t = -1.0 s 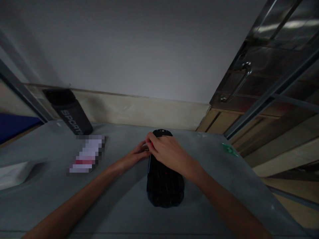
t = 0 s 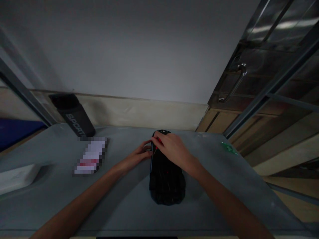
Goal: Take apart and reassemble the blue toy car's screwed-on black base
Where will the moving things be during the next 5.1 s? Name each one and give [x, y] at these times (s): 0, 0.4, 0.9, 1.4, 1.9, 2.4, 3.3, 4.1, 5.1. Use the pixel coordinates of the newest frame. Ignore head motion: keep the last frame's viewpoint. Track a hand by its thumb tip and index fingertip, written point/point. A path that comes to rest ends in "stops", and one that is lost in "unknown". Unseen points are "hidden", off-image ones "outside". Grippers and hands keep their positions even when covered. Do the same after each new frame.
small red-handled screwdriver: [158, 143] [190, 147] [184, 161] stops
left hand: [152, 153]/[153, 140] [153, 152]/[154, 141] [153, 153]/[156, 141] [148, 150]/[148, 147] [146, 150]/[143, 152] [148, 154]/[141, 157] [148, 155]/[144, 158] [149, 152]/[145, 158] [148, 152]/[148, 156]
right hand: [152, 139]/[154, 141] [184, 131]/[187, 143] [177, 145]/[176, 149] [177, 146]/[176, 148] [177, 145]/[176, 146] stops

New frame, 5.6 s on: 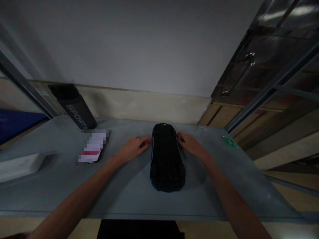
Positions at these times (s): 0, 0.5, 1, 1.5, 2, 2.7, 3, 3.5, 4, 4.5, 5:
small red-handled screwdriver: [182, 147] [182, 145] [184, 130] [184, 133] stops
left hand: [147, 143]/[151, 145] [153, 144]/[156, 137] [155, 146]/[159, 140] stops
right hand: [177, 138]/[176, 139] [179, 144]/[177, 142] [184, 128]/[185, 123] [182, 132]/[182, 130] [182, 133]/[183, 131] [182, 133]/[181, 130] [181, 133]/[176, 132] [179, 132]/[176, 131] [181, 133]/[175, 129] [181, 135]/[175, 128] [181, 136]/[174, 130]

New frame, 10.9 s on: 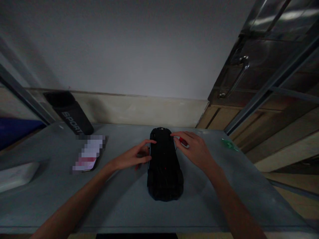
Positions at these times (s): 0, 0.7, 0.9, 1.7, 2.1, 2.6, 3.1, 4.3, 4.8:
small red-handled screwdriver: [181, 141] [182, 138] [181, 138] [180, 139] [156, 138] [152, 139] [153, 141] [151, 138] [151, 138]
right hand: [177, 139]/[171, 137] [178, 138]/[172, 137] [179, 139]/[172, 136] [176, 137]/[172, 136] [149, 140]/[151, 144] [148, 140]/[150, 144] [150, 142]/[147, 143] [151, 143]/[146, 141] [150, 141]/[147, 139]

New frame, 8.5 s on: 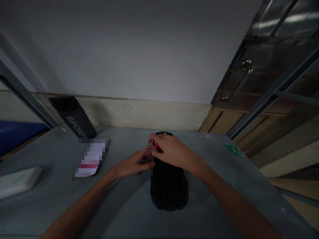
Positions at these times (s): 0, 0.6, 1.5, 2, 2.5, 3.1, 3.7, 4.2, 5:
small red-handled screwdriver: [156, 145] [155, 147] [155, 146] [155, 146] [155, 146] [156, 146] [155, 145] [155, 146] [179, 143]
left hand: [155, 164]/[159, 147] [155, 164]/[159, 148] [155, 164]/[158, 148] [155, 164]/[158, 149] [156, 164]/[159, 152] [155, 164]/[158, 151] [155, 164]/[157, 154] [156, 164]/[156, 157] [155, 162]/[159, 145]
right hand: [153, 148]/[149, 144] [153, 150]/[149, 148] [152, 148]/[148, 145] [153, 147]/[148, 144] [152, 148]/[149, 146] [152, 147]/[150, 146] [152, 147]/[148, 147] [151, 146]/[148, 145] [184, 137]/[181, 140]

